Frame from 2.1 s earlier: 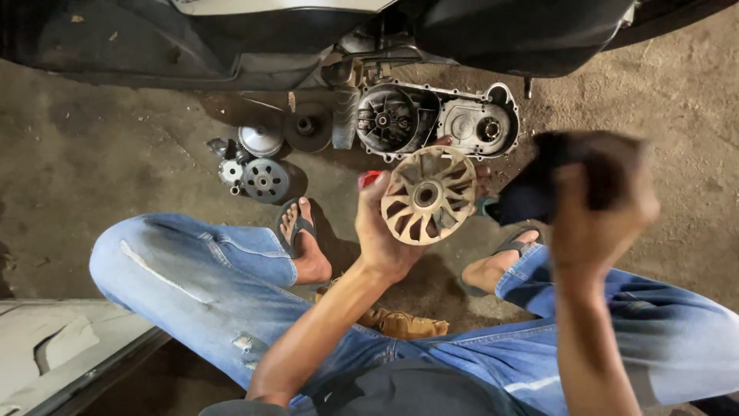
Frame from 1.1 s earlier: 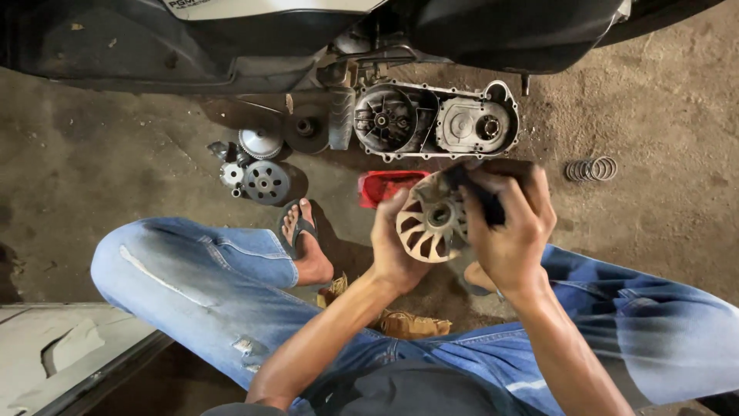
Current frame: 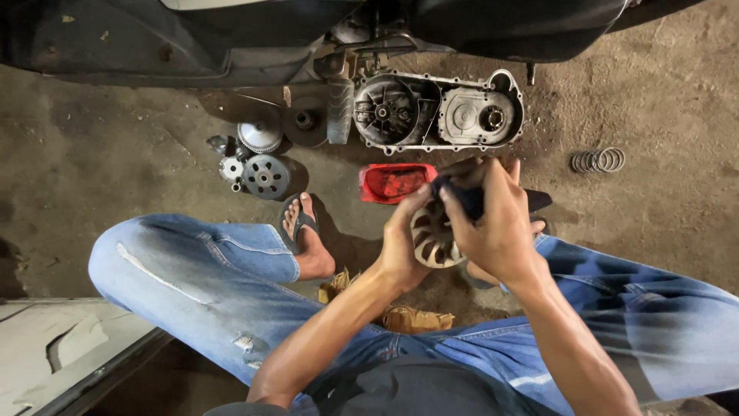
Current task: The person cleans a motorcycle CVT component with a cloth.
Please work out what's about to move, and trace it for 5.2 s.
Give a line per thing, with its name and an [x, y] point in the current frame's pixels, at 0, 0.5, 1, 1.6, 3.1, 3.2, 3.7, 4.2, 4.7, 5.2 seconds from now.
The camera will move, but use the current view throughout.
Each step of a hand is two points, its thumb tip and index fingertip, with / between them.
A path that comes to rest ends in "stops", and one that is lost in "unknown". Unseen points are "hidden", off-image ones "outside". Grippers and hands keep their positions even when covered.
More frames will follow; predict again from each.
round finned CVT fan plate: [448, 225] [448, 221] [438, 206] [432, 202] [412, 195] [408, 192] [423, 197] [431, 206] [431, 206] [438, 213]
dark navy cloth: [468, 199] [484, 193] [517, 238] [478, 253] [462, 205] [475, 228] [445, 220] [457, 208] [436, 229] [489, 199]
left hand: [420, 190]/[454, 193] [416, 189]/[455, 192] [460, 230]/[429, 150] [350, 159]/[435, 144] [356, 175]/[424, 135] [349, 169]/[417, 134] [374, 178]/[420, 160] [385, 178]/[448, 162] [388, 175]/[448, 165] [394, 185]/[426, 180]
right hand: [442, 199]/[458, 184] [463, 196]/[474, 168] [526, 170]/[518, 157] [471, 198]/[461, 181] [439, 222]/[433, 211] [430, 237]/[414, 226] [440, 235]/[424, 213] [456, 229]/[427, 203] [444, 233]/[413, 220] [477, 194]/[475, 178]

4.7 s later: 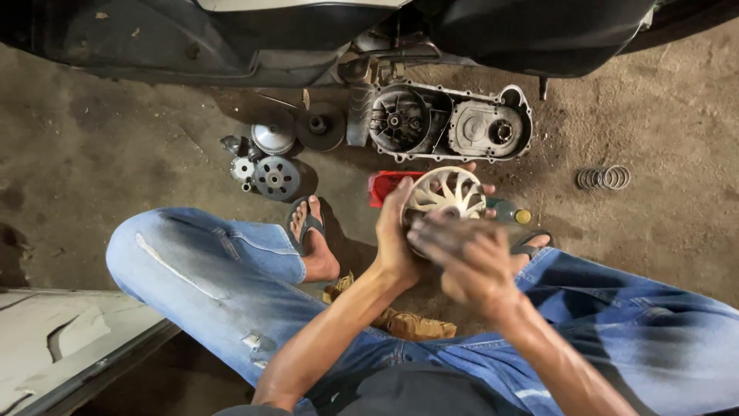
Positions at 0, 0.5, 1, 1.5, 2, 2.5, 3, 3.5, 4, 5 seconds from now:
round finned CVT fan plate: [446, 211] [452, 218] [434, 203] [444, 212] [457, 229] [454, 227] [462, 239] [471, 232] [458, 218] [460, 217]
dark navy cloth: [450, 235] [505, 207] [471, 221] [468, 232] [466, 223] [500, 220] [522, 245] [517, 235] [514, 228] [497, 225]
left hand: [405, 179]/[465, 172] [409, 189]/[440, 185] [382, 167]/[454, 151] [401, 176]/[474, 172] [426, 194]/[482, 198] [422, 188]/[473, 197] [442, 194]/[483, 207] [460, 219]/[459, 196] [469, 223]/[462, 203] [468, 223]/[465, 201]
right hand: [458, 239]/[427, 225] [493, 201]/[493, 186] [460, 241]/[446, 218] [451, 239]/[446, 224] [459, 238]/[445, 217] [489, 226]/[485, 208] [498, 241]/[511, 198] [497, 213]/[515, 191] [497, 210]/[514, 189] [492, 227]/[488, 200]

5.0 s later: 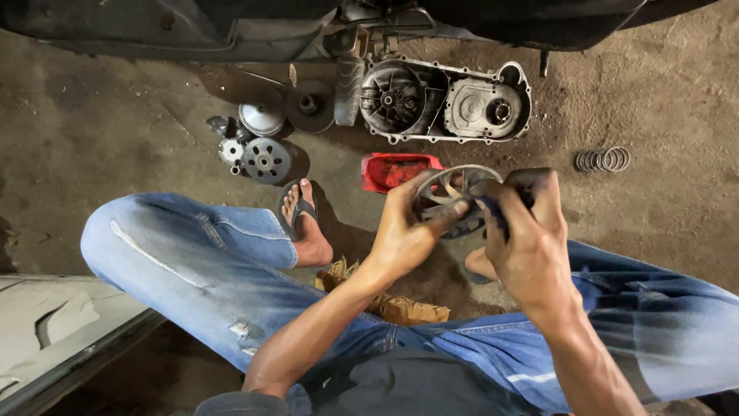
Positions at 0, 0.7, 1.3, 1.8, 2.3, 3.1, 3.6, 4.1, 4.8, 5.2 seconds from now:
round finned CVT fan plate: [457, 202] [459, 199] [462, 205] [442, 182] [463, 206] [466, 210] [459, 202] [459, 204] [463, 209] [464, 209]
dark navy cloth: [497, 210] [499, 205] [523, 209] [506, 206] [522, 213] [515, 209] [533, 209] [513, 215] [512, 203] [521, 202]
left hand: [466, 209]/[463, 186] [467, 206]/[464, 189] [467, 211]/[462, 189] [453, 192]/[449, 168] [474, 214]/[470, 197] [479, 220]/[478, 201] [465, 208]/[461, 190] [467, 209]/[462, 189] [473, 217]/[471, 197] [477, 218]/[474, 196]
right hand: [491, 213]/[487, 184] [486, 200]/[484, 181] [504, 199]/[508, 183] [493, 210]/[491, 190] [492, 209]/[508, 192] [490, 208]/[504, 196] [513, 196]/[529, 169] [495, 216]/[508, 189] [491, 201]/[508, 184] [507, 182]/[525, 173]

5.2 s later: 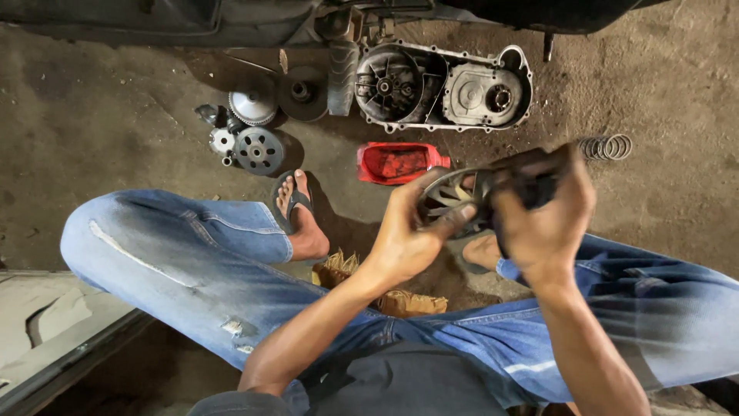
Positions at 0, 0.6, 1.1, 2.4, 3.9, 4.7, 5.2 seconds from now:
round finned CVT fan plate: [461, 202] [460, 200] [458, 204] [462, 215] [460, 202] [441, 186] [449, 188]
dark navy cloth: [520, 194] [546, 195] [513, 199] [530, 195] [566, 201] [467, 204] [455, 211]
left hand: [474, 212]/[471, 188] [461, 203]/[459, 175] [467, 209]/[463, 181] [466, 223]/[465, 189] [457, 203]/[456, 171] [392, 155]/[444, 151] [389, 157]/[452, 160]
right hand: [505, 173]/[523, 164] [527, 173]/[540, 158] [491, 187]/[512, 171] [494, 190]/[511, 174] [574, 150]/[587, 145] [471, 217]/[470, 181] [449, 227]/[433, 201]

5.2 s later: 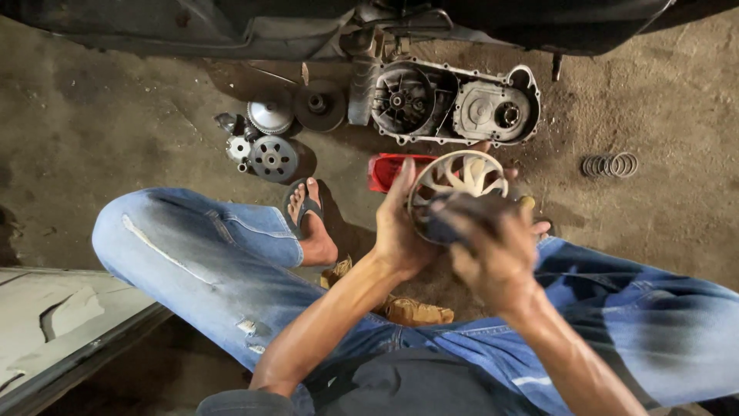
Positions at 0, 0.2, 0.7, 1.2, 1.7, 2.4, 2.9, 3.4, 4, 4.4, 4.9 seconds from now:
round finned CVT fan plate: [457, 196] [457, 206] [461, 211] [464, 217] [460, 215] [466, 223] [465, 214] [473, 235] [469, 236] [462, 238] [458, 218]
dark navy cloth: [464, 218] [510, 204] [482, 203] [483, 201] [561, 187] [487, 209] [460, 217] [537, 204] [474, 215] [464, 217] [461, 234]
left hand: [400, 166]/[461, 169] [414, 160]/[477, 155] [431, 177]/[474, 179] [432, 181]/[470, 178] [418, 172]/[469, 179] [443, 184]/[484, 189] [424, 174]/[479, 189] [432, 171]/[496, 198] [432, 174]/[476, 209] [428, 174]/[474, 197] [427, 163]/[491, 185]
right hand: [458, 234]/[443, 208] [517, 198]/[512, 174] [487, 214]/[475, 184] [492, 216]/[474, 179] [576, 176]/[580, 157] [498, 220]/[479, 184] [474, 239]/[453, 207] [539, 183]/[537, 159] [496, 231]/[474, 192] [482, 235]/[459, 200] [480, 247]/[458, 214]

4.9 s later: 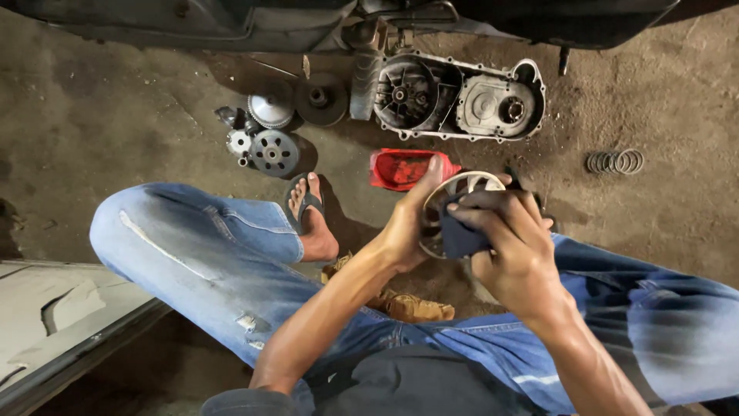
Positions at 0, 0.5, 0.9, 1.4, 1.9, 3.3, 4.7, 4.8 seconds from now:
round finned CVT fan plate: [462, 215] [453, 194] [451, 196] [458, 208] [448, 197] [461, 195] stops
dark navy cloth: [464, 231] [562, 204] [542, 209] [516, 206] [466, 223] [477, 225] [500, 209] [486, 210]
left hand: [431, 158]/[496, 182] [406, 152]/[459, 152] [402, 161]/[455, 160] [415, 170]/[467, 169] [406, 170]/[455, 170] [420, 179]/[448, 188] [413, 163]/[463, 159] [423, 172]/[468, 168]
right hand: [483, 245]/[461, 211] [579, 195]/[592, 167] [521, 203]/[531, 188] [504, 202]/[517, 190] [464, 235]/[458, 213] [478, 226]/[479, 205] [506, 219]/[497, 187] [491, 218]/[481, 193]

